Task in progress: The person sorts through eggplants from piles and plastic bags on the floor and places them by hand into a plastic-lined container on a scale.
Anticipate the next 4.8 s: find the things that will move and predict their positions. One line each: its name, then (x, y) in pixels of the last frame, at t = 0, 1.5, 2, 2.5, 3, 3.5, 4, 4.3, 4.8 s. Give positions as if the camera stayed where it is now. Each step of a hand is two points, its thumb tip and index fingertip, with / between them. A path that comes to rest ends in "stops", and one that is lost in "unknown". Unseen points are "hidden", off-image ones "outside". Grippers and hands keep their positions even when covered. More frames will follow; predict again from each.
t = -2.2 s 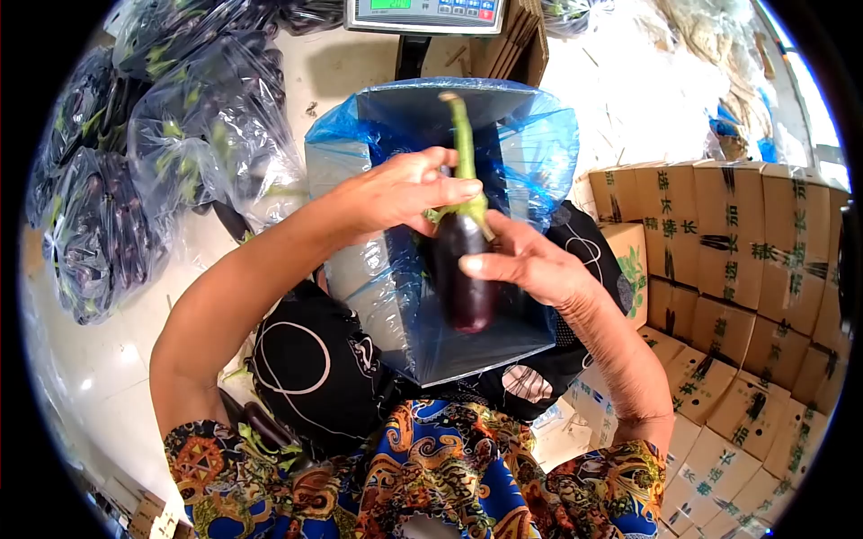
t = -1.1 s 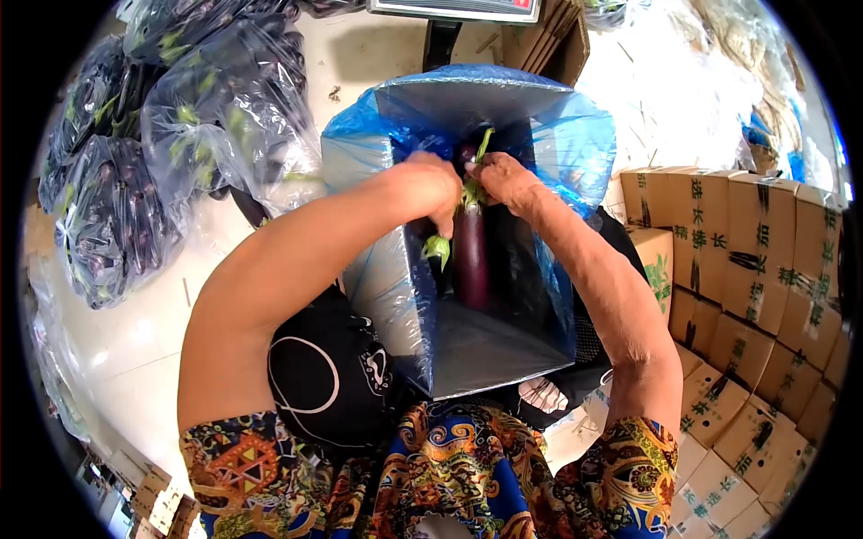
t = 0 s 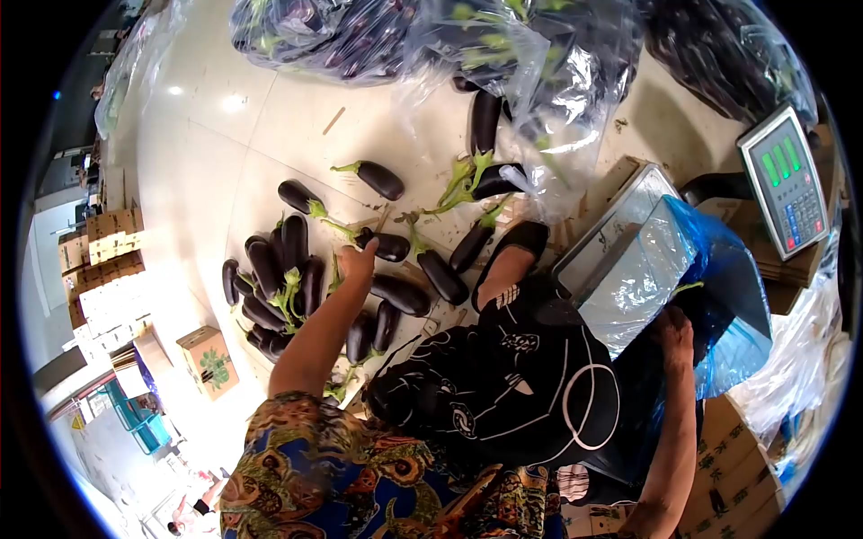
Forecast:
reddish-purple eggplant: hidden (628, 338) (704, 347) (732, 385) (702, 385) (656, 305) hidden hidden hidden
plump dark eggplant with long stem: (384, 245) (677, 414) (661, 402) (606, 363) hidden hidden hidden hidden hidden
large scarred eggplant: (401, 295) (401, 295) (401, 295) (401, 295) (401, 295) (401, 295) (401, 295) (402, 291) (399, 250)
left hand: (377, 242)/(357, 243) (686, 310)/(681, 287) (746, 318)/(749, 305) (795, 336)/(799, 325) (757, 345)/(759, 338) (672, 408)/(693, 385) (374, 280)/(371, 271) (374, 298)/(379, 270) (366, 254)/(373, 221)
right hand: (661, 309)/(658, 308) (703, 399)/(707, 378) (675, 389)/(692, 388) (605, 334)/(614, 323) (700, 341)/(676, 343) (629, 333)/(648, 332) (634, 334)/(650, 321) (638, 347)/(646, 331) (671, 353)/(671, 332)

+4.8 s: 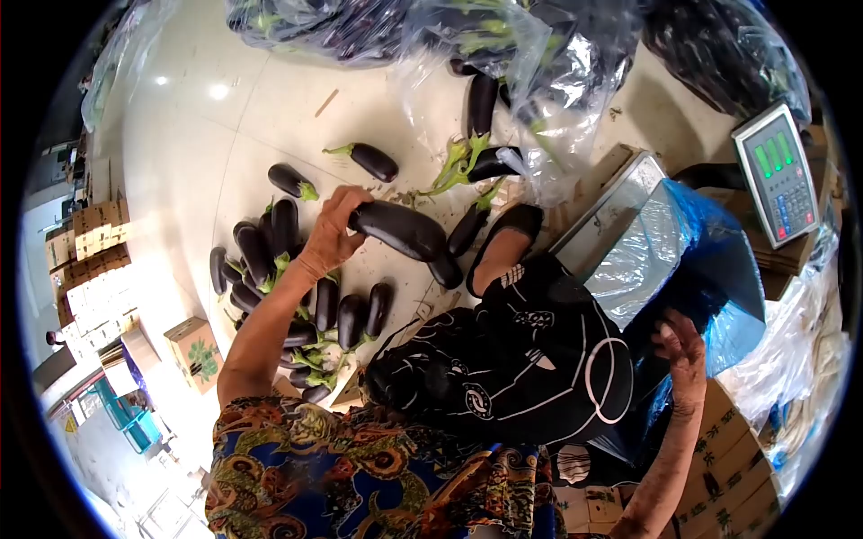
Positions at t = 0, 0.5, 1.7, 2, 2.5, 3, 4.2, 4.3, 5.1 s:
large scarred eggplant: (398, 229) (630, 225) (648, 340) stops
thick dark eggplant: (351, 321) (351, 321) (351, 321) (351, 321) (347, 313) (382, 230) (382, 222) (385, 225) (388, 218)
slender purple eggplant: (379, 309) (379, 309) (379, 309) (379, 309) (380, 309) (385, 190) (389, 197) stops
left hand: (363, 234)/(372, 199) (580, 176)/(642, 146) (476, 204)/(474, 179) (357, 347)/(349, 335) (378, 341)/(335, 325) (370, 272)/(340, 260) (410, 233)/(360, 216) (401, 233)/(356, 214) (349, 202)/(399, 173)
right hand: (670, 331)/(668, 313) (704, 327)/(696, 302) (646, 364)/(652, 347) (640, 357)/(641, 339) (656, 349)/(639, 339) (650, 347)/(636, 335) (626, 358)/(624, 342) stops

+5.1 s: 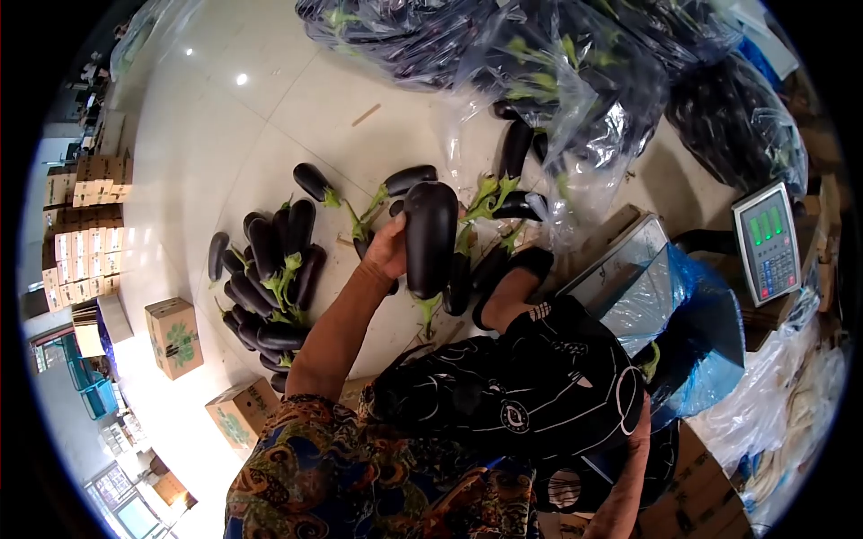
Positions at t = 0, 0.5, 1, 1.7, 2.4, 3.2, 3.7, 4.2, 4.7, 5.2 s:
thick dark eggplant: (430, 239) (355, 303) (329, 310) stops
dark eggplant with straight stem: (367, 251) (367, 251) (367, 251) (446, 214) (482, 208) (465, 132) stops
long glossy dark eggplant: (457, 283) (457, 283) (457, 283) (457, 283) (457, 283) (457, 283) (465, 282) (691, 338) (670, 409) (685, 400)
left hand: (404, 215)/(447, 199) (356, 289)/(358, 265) (373, 276)/(345, 258) (407, 192)/(474, 195) (495, 202)/(490, 190) (454, 267)/(454, 243) (473, 283)/(470, 264) (666, 321)/(700, 277) (697, 367)/(708, 351) (733, 339)/(716, 353)
right hand: (620, 391)/(620, 376) (620, 394)/(621, 380) (618, 393)/(619, 381) (621, 393)/(624, 376) (621, 391)/(627, 376) (622, 384)/(625, 370) (654, 380)/(665, 371) (707, 390)/(685, 370) (692, 418)/(673, 401) (711, 392)/(682, 372)

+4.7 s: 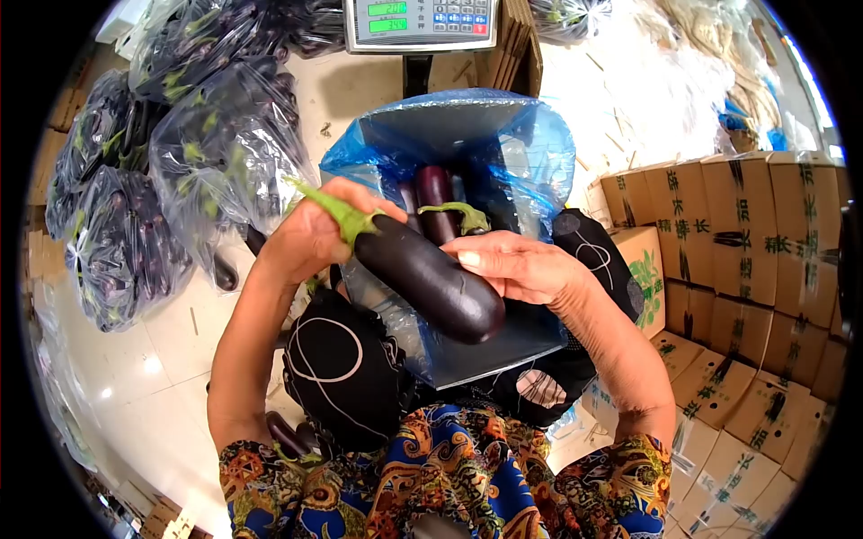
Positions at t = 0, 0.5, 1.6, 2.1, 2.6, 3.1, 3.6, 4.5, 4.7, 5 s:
slender purple eggplant: (275, 340) (275, 340) (275, 340) (275, 340) (275, 338) (278, 147) (441, 215) (462, 183) stops
long glossy dark eggplant: (429, 279) (441, 247) (446, 290) (441, 288) (437, 286) stops
left hand: (355, 241)/(371, 201) (371, 155)/(399, 177) (273, 256)/(287, 246) (263, 355)/(266, 356) (277, 337)/(283, 335) (261, 185)/(278, 134) (454, 227)/(446, 222) (354, 144)/(376, 145) (201, 263)/(207, 257) (257, 337)/(235, 332)
right hand: (462, 252)/(429, 265) (462, 197)/(406, 234) (421, 270)/(442, 241) (435, 276)/(439, 248) (439, 270)/(440, 261) (399, 162)/(398, 145) (523, 200)/(519, 167) (495, 239)/(494, 225) (484, 232)/(480, 215) (464, 215)/(456, 202)

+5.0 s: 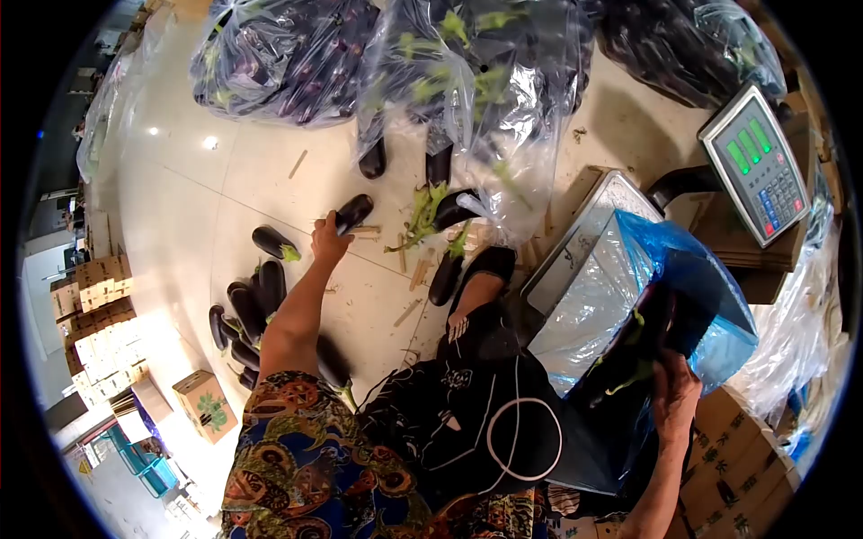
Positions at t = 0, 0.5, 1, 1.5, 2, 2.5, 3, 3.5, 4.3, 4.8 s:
dark eggplant with thin stem: (352, 213) (388, 203) (651, 244) (679, 293) (401, 186) (412, 158) stops
slim dark eggplant with leafy cap: (445, 278) (445, 278) (445, 278) (445, 278) (445, 278) (449, 270) (509, 280) (675, 404) (650, 423) (603, 404)
left hand: (353, 238)/(335, 215) (367, 227)/(400, 217) (625, 314)/(660, 225) (639, 341)/(694, 257) (403, 209)/(393, 196) (458, 281)/(447, 265) (481, 304)/(511, 246) (670, 397)/(695, 347) (647, 379)/(659, 343) (452, 182)/(442, 174)
right hand: (662, 366)/(666, 351) (661, 360)/(664, 349) (668, 384)/(684, 335) (706, 369)/(716, 290) (634, 352)/(630, 335) (619, 343)/(616, 332) (674, 350)/(668, 338) (694, 409)/(690, 370) (658, 404)/(670, 369) (612, 385)/(634, 374)

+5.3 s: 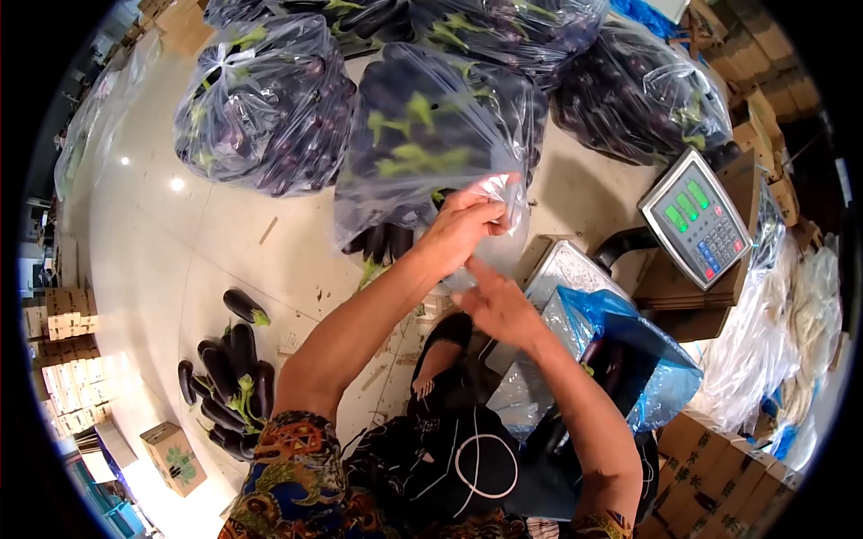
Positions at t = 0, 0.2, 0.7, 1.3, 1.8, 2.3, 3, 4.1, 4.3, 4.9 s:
open clear plastic bag of eggplants: (434, 146) (433, 142) (452, 140) (430, 141) (442, 154) (437, 180) (398, 256) (367, 273) (390, 252) (403, 228)
left hand: (504, 209)/(516, 180) (463, 226)/(491, 173) (433, 97)/(440, 64) (445, 156)/(450, 148) (450, 100)/(404, 67) (406, 158)/(398, 161) (369, 326)/(371, 331) (379, 268)/(411, 269) (411, 216)/(436, 219) (311, 271)/(322, 276)
right hand: (463, 295)/(466, 260) (480, 220)/(503, 191) (499, 143)/(511, 126) (510, 175)/(492, 149) (448, 268)/(435, 265) (467, 318)/(461, 300) (487, 225)/(497, 219) (271, 354)/(250, 348) (377, 269)/(398, 292) (468, 239)/(491, 264)

